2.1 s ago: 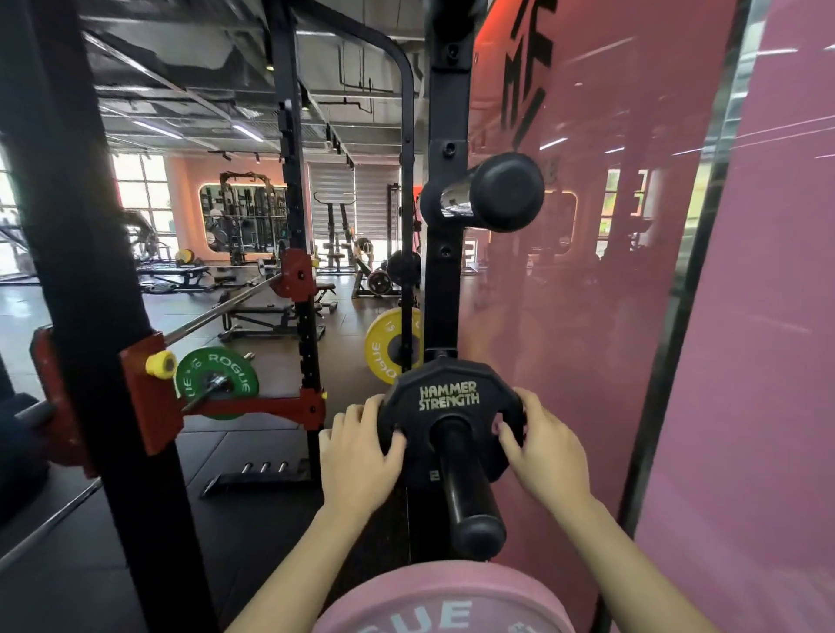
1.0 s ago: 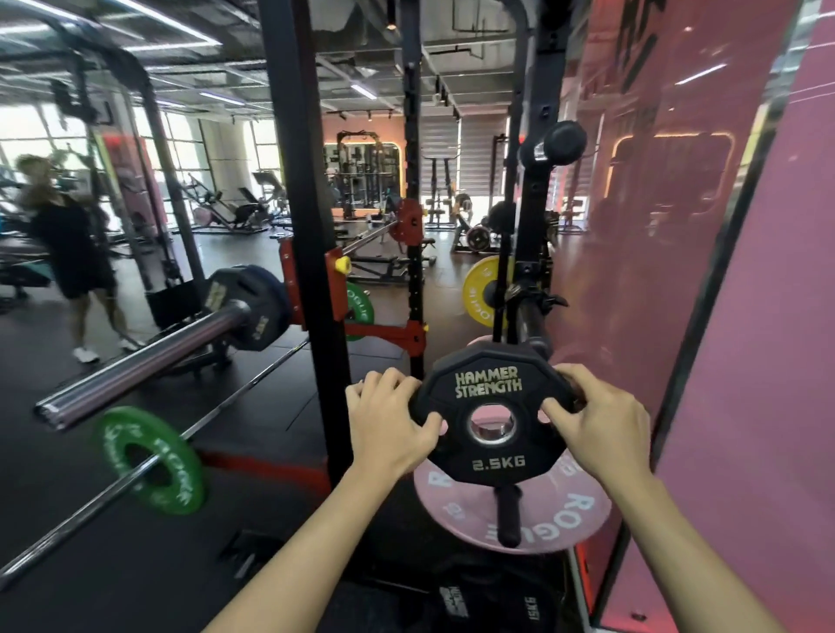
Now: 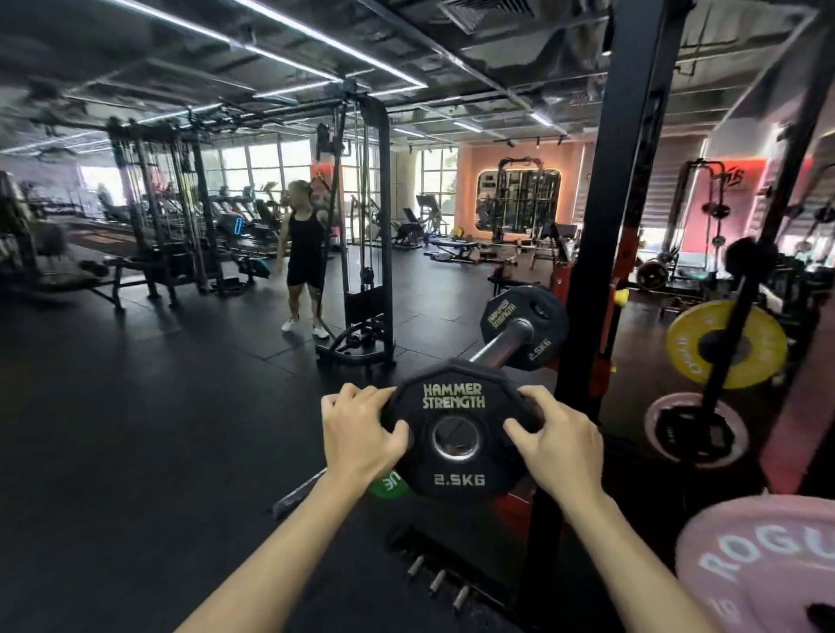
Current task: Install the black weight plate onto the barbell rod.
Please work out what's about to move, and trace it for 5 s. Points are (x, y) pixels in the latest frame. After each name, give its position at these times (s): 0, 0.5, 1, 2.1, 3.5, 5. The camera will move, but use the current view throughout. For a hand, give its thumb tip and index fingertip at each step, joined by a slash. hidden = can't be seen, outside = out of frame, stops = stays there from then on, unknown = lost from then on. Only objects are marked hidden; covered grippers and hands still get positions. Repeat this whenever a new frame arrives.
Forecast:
black Hammer Strength 2.5 kg weight plate: (457, 435) (437, 403) (429, 400) (440, 385) (510, 322) (422, 331)
left hand: (402, 425)/(395, 401) (393, 394)/(392, 376) (398, 387)/(404, 364) (429, 374)/(420, 352) (494, 326)/(472, 313) (247, 388)/(239, 374)
right hand: (507, 418)/(517, 393) (483, 393)/(494, 370) (485, 404)/(505, 386) (481, 392)/(528, 373) (536, 334)/(566, 321) (297, 389)/(319, 365)

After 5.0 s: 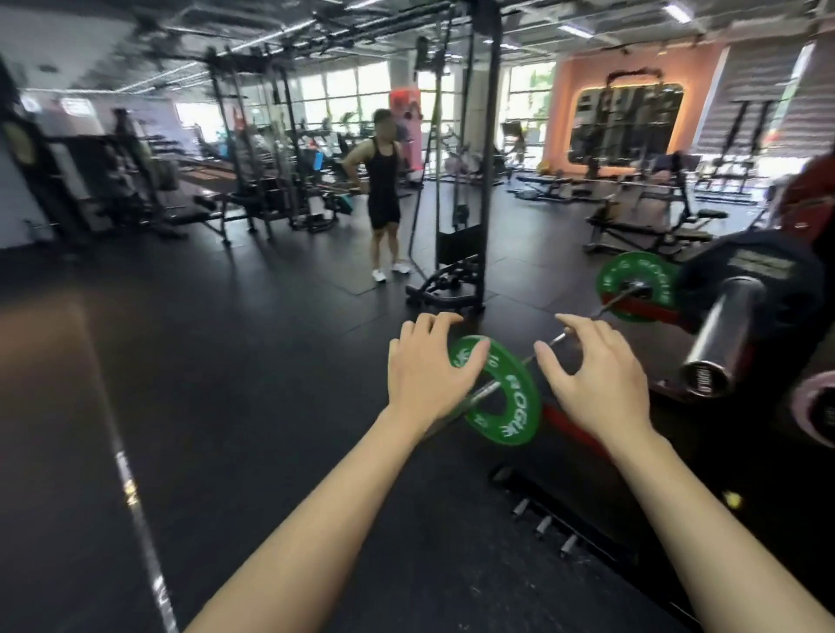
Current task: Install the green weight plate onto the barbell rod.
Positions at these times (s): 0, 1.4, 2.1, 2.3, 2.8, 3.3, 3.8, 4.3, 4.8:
left hand: (483, 340)/(460, 322) (362, 225)/(357, 219) (441, 200)/(443, 197) (460, 190)/(461, 188) (503, 178)/(504, 176) (551, 173)/(552, 170) (587, 167)/(587, 165) (639, 164)/(639, 162) (694, 161)/(696, 161)
right hand: (541, 346)/(558, 319) (379, 227)/(393, 218) (455, 204)/(468, 199) (475, 193)/(487, 189) (514, 180)/(525, 177) (561, 172)/(571, 168) (597, 168)/(607, 164) (647, 164)/(658, 161) (702, 162)/(714, 160)

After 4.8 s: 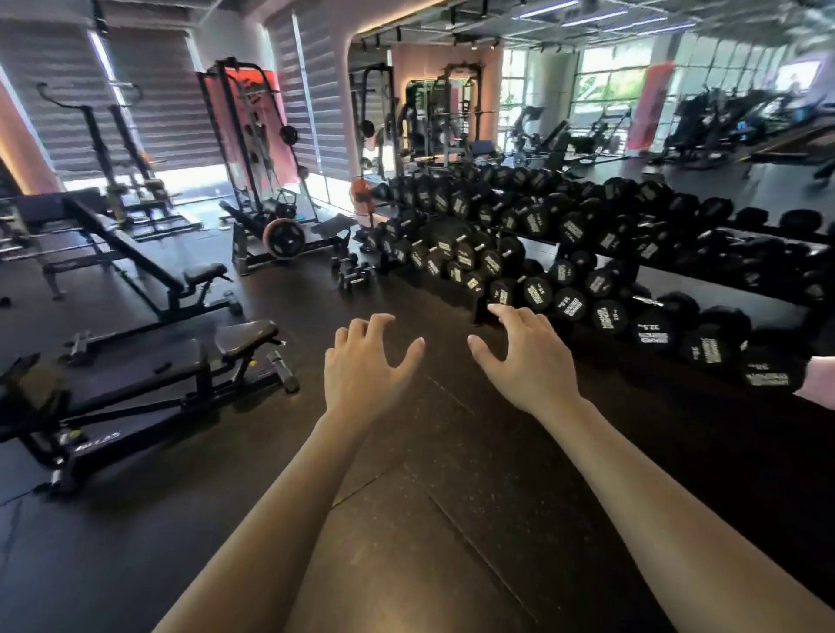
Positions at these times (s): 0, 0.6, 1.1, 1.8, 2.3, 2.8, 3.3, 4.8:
left hand: (419, 338)/(392, 319) (554, 253)/(545, 240) (664, 224)/(661, 214) (829, 217)/outside outside outside outside outside
right hand: (472, 335)/(493, 304) (584, 259)/(611, 247) (691, 229)/(720, 222) outside outside outside outside outside

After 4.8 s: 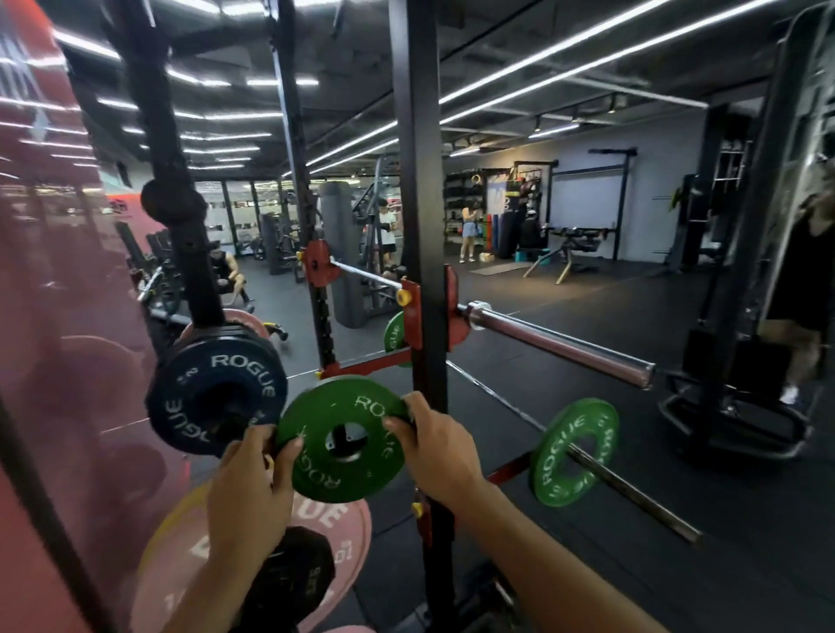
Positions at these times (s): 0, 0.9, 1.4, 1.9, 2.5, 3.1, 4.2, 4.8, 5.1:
small green Rogue weight plate: (344, 440) (674, 427) (656, 387) (649, 379) (604, 363) (537, 338) (484, 316) stops
left hand: (292, 444)/(277, 444) (627, 403)/(609, 400) (619, 368)/(607, 372) (629, 368)/(613, 372) (593, 363)/(567, 358) (530, 334)/(507, 334) (475, 313)/(453, 315) (507, 324)/(485, 322) (547, 337)/(519, 335)
right hand: (387, 417)/(399, 413) (737, 419)/(749, 421) (703, 379)/(714, 382) (682, 369)/(682, 370) (630, 346)/(620, 338) (556, 325)/(549, 319) (501, 304)/(504, 301) (536, 317)/(536, 307) (586, 327)/(584, 317)

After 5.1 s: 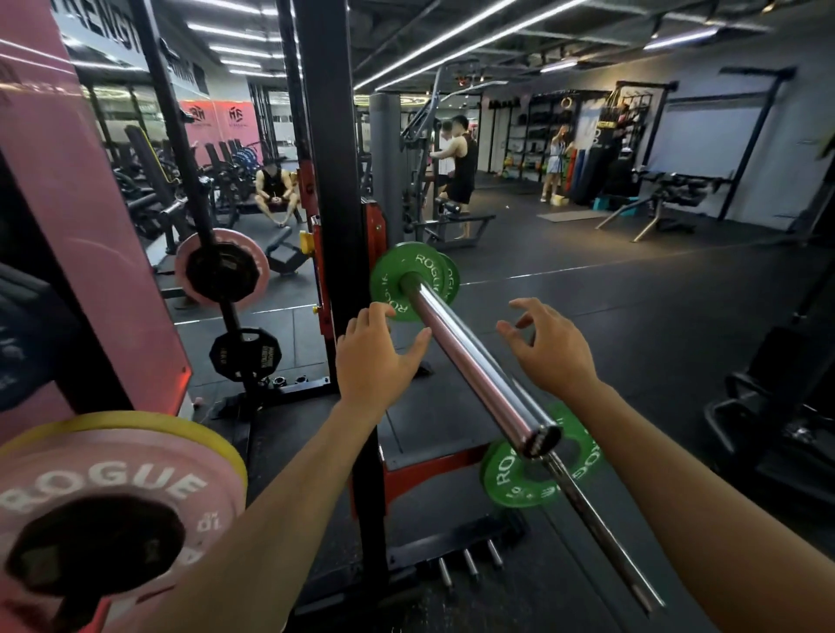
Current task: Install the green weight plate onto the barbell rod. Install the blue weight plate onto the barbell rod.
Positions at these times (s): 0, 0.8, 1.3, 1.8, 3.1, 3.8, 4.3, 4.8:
blue Rogue 2 kg weight plate: hidden outside outside outside outside outside outside (329, 574)
left hand: (427, 333)/(394, 321) outside/(120, 559) outside outside outside outside outside (233, 529)/(226, 495)
right hand: (506, 325)/(516, 307) (330, 567)/(365, 497) outside outside outside/(4, 324) outside (19, 508)/(99, 487) (428, 616)/(498, 604)

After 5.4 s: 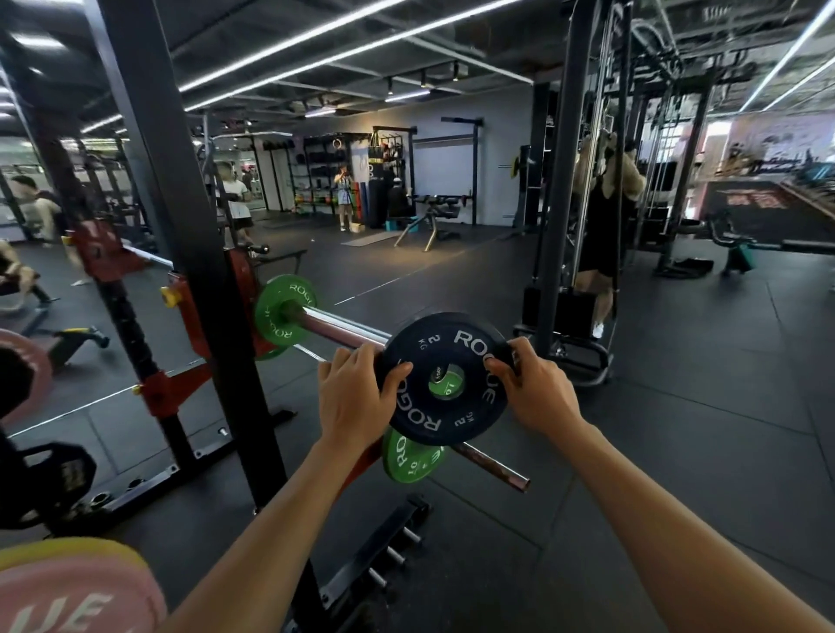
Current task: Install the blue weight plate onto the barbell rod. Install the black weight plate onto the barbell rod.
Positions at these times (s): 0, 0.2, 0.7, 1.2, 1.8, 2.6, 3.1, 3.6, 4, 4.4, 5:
blue Rogue 2 kg weight plate: (446, 378) (449, 370) (445, 365) (437, 360) (421, 353) (344, 325) (306, 311) (293, 306) (301, 301) (306, 307) (306, 307)
left hand: (406, 361)/(381, 368) (409, 358)/(385, 364) (408, 361)/(379, 376) (408, 362)/(381, 373) (406, 359)/(356, 357) (327, 326)/(286, 329) (289, 314)/(250, 316) (276, 309)/(236, 312) (295, 315)/(252, 316) (347, 324)/(302, 324) (388, 364)/(339, 360)
right hand: (492, 357)/(509, 353) (488, 348)/(503, 345) (474, 340)/(482, 334) (457, 336)/(461, 330) (438, 336)/(437, 309) (360, 310)/(365, 293) (323, 299)/(328, 283) (309, 294)/(317, 280) (331, 297)/(339, 283) (381, 306)/(382, 290) (431, 336)/(427, 313)

